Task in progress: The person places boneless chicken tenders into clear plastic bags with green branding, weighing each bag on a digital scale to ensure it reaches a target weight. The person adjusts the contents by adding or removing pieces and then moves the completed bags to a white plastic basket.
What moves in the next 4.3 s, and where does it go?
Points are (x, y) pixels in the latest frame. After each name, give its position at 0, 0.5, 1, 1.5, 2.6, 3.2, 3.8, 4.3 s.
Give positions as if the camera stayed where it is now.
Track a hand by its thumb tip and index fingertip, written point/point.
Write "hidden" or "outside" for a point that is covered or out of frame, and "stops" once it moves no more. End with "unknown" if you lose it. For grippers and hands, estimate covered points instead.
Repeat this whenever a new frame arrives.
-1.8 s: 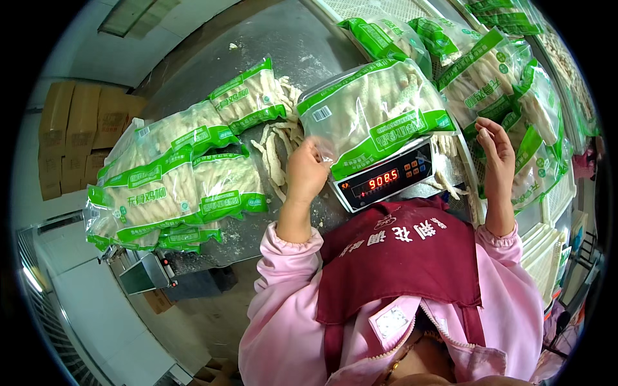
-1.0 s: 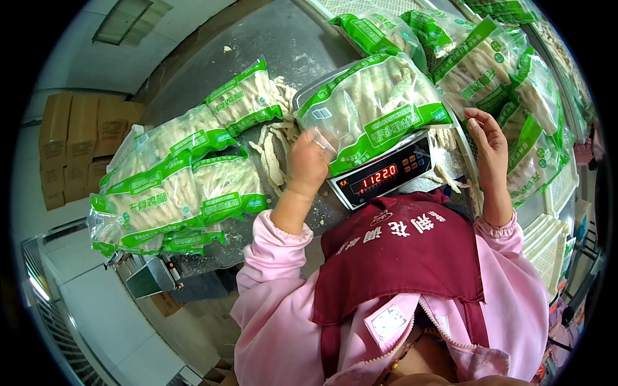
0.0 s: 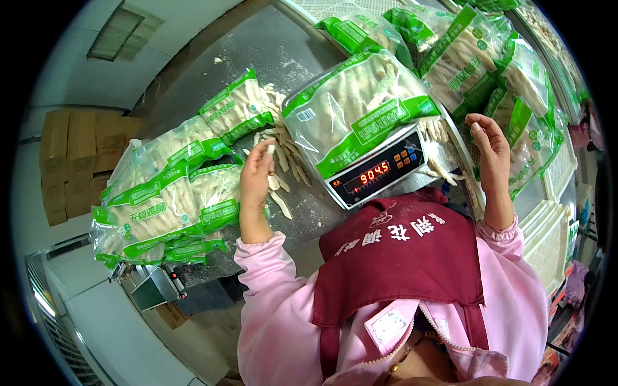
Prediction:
green and clear bag of chicken tenders: (359, 108) (359, 108) (359, 108) (354, 122) (159, 90) (168, 121) stops
green and clear bag of chicken tenders: (418, 27) (418, 27) (418, 27) (418, 27) (418, 27) (418, 27) (428, 11) outside
left hand: (272, 156)/(274, 142) (284, 166)/(274, 156) (299, 165)/(278, 154) (321, 165)/(306, 151) (122, 119)/(138, 126) (292, 60)/(284, 40) (408, 15)/(411, 4) outside
right hand: (475, 125)/(470, 117) (465, 120)/(459, 113) (416, 104)/(410, 96) (294, 109)/(294, 99) (351, 68)/(348, 66) (416, 75)/(413, 80) (458, 122)/(452, 124) (445, 87)/(447, 70)

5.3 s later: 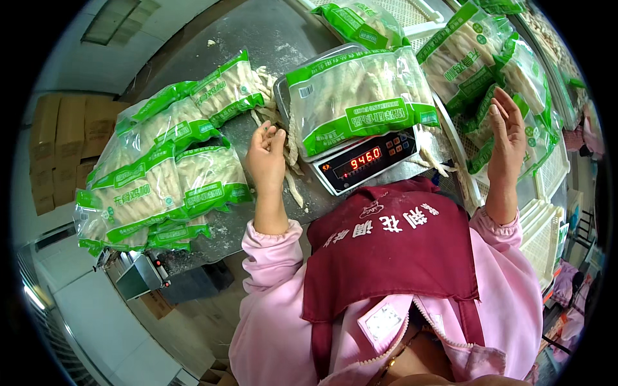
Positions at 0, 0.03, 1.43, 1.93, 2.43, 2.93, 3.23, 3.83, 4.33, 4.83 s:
green and clear bag of chicken tenders: (362, 24) (362, 24) (362, 24) (362, 24) (362, 24) (362, 24) (362, 24) (362, 24) (370, 21) outside
left hand: (281, 132)/(269, 123) (283, 131)/(270, 122) (260, 167)/(258, 162) (267, 168)/(256, 165) (267, 165)/(262, 163) (272, 151)/(261, 148) (271, 157)/(255, 151) (333, 50)/(335, 28) (355, 18)/(359, 15) outside
right hand: (494, 106)/(497, 89) (493, 108)/(496, 91) (478, 103)/(480, 86) (476, 103)/(475, 87) (471, 103)/(470, 88) (474, 106)/(473, 90) (471, 105)/(471, 91) (469, 109)/(470, 95) (476, 112)/(479, 101) (468, 108)/(470, 97)

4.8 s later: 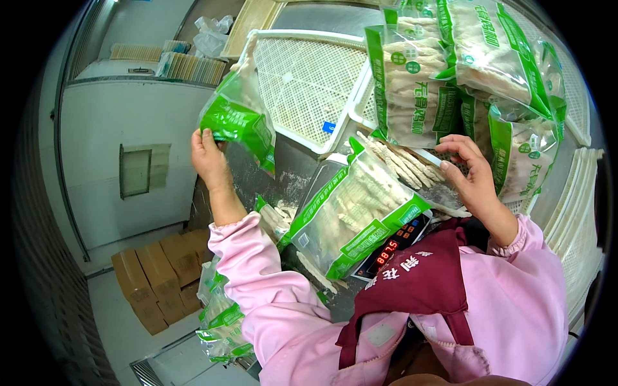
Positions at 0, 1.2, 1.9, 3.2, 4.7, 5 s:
green and clear bag of chicken tenders: (352, 212) (352, 212) (352, 212) (358, 206) (234, 264) (234, 264)
green and clear bag of chicken tenders: (239, 116) (335, 123) (335, 123) (335, 123) (335, 123) (344, 120)
left hand: (206, 130)/(213, 128) (314, 278)/(307, 274) (322, 276)/(312, 274) (349, 263)/(337, 262) (275, 224)/(258, 217) (350, 144)/(340, 119)
right hand: (446, 167)/(442, 151) (443, 200)/(436, 183) (433, 220)/(424, 205) (297, 221)/(293, 207) (409, 170)/(407, 167) (427, 175)/(426, 170)

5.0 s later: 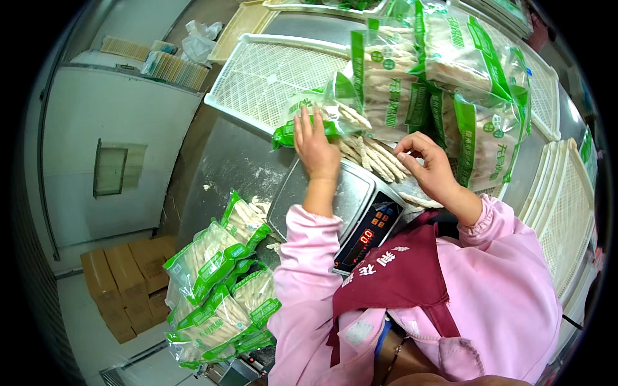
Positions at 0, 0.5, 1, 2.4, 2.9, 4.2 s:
green and clear bag of chicken tenders: (323, 116) (283, 158) (313, 261) (299, 248) (321, 262) (342, 248)
handful of pale chicken tenders: hidden hidden hidden (289, 268) (215, 264) hidden
left hand: (328, 136)/(321, 112) (220, 166)/(229, 149) (259, 240)/(272, 227) (298, 266)/(287, 266) (292, 285)/(264, 250) (341, 233)/(328, 228)
right hand: (401, 157)/(400, 153) (403, 158)/(399, 119) (352, 297)/(320, 308) (335, 230)/(325, 225) (344, 243)/(335, 241) (337, 223)/(327, 223)

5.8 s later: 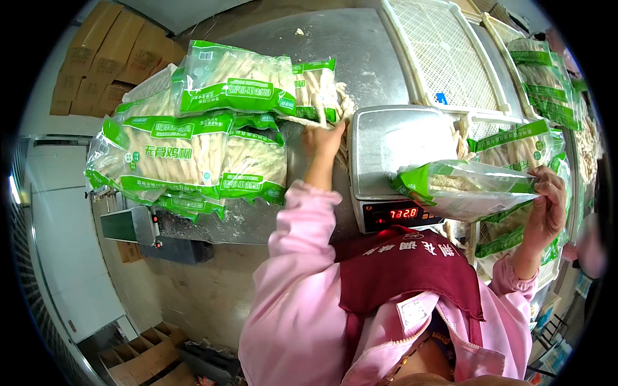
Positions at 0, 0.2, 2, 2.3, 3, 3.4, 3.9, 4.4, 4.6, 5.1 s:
green and clear bag of chicken tenders: (468, 188) (469, 191) hidden (445, 177) (499, 207) (509, 202) (506, 196) (475, 190) (461, 191) (465, 175)
handful of pale chicken tenders: (326, 111) (327, 105) (344, 130) (365, 150) (519, 190) (527, 207) (540, 198) hidden hidden hidden
bunch of thin chicken tenders: hidden hidden hidden (319, 211) (319, 211) (319, 211) (319, 211) (319, 211) (319, 211) (295, 136)
left hand: (340, 122)/(316, 123) (340, 121)/(315, 118) (366, 141)/(347, 123) (381, 153)/(341, 85) (467, 197)/(478, 162) (466, 204)/(487, 167) (479, 190)/(471, 173) (354, 169)/(349, 130) (314, 207)/(299, 183) (300, 142)/(289, 138)

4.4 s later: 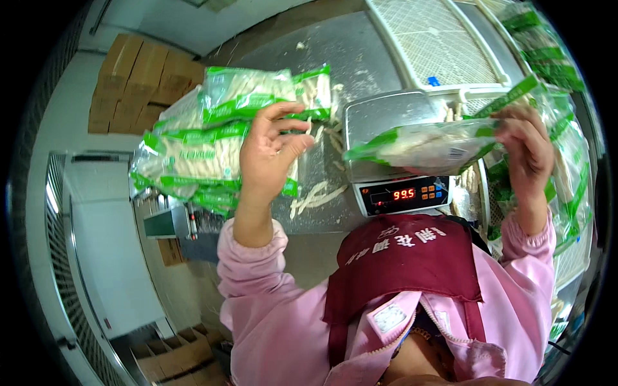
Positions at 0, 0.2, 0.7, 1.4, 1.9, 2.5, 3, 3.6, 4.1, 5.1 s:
green and clear bag of chicken tenders: (430, 147) (431, 154) (448, 141) (418, 117) (470, 131) (504, 136) (511, 137) (501, 129) (401, 111) (409, 139)
bunch of thin chicken tenders: (317, 199) (317, 199) (295, 137) (299, 142) (491, 59) (514, 37) (458, 81) hidden hidden hidden
left hand: (315, 149)/(303, 119) (324, 198)/(307, 177) (306, 143)/(297, 141) (309, 146)/(303, 141) (437, 80)/(433, 41) (451, 55)/(420, 3) (407, 114)/(407, 94) (414, 90)/(400, 77) (321, 103)/(329, 109) (327, 195)/(315, 186)
right hand: (499, 135)/(502, 132) (497, 137)/(498, 134) (497, 109)/(496, 105) (463, 94)/(464, 91) (451, 94)/(453, 91) (453, 89)/(452, 88) (457, 94)/(461, 94) (469, 93)/(471, 93) (467, 68)/(468, 57) (501, 171)/(506, 153)

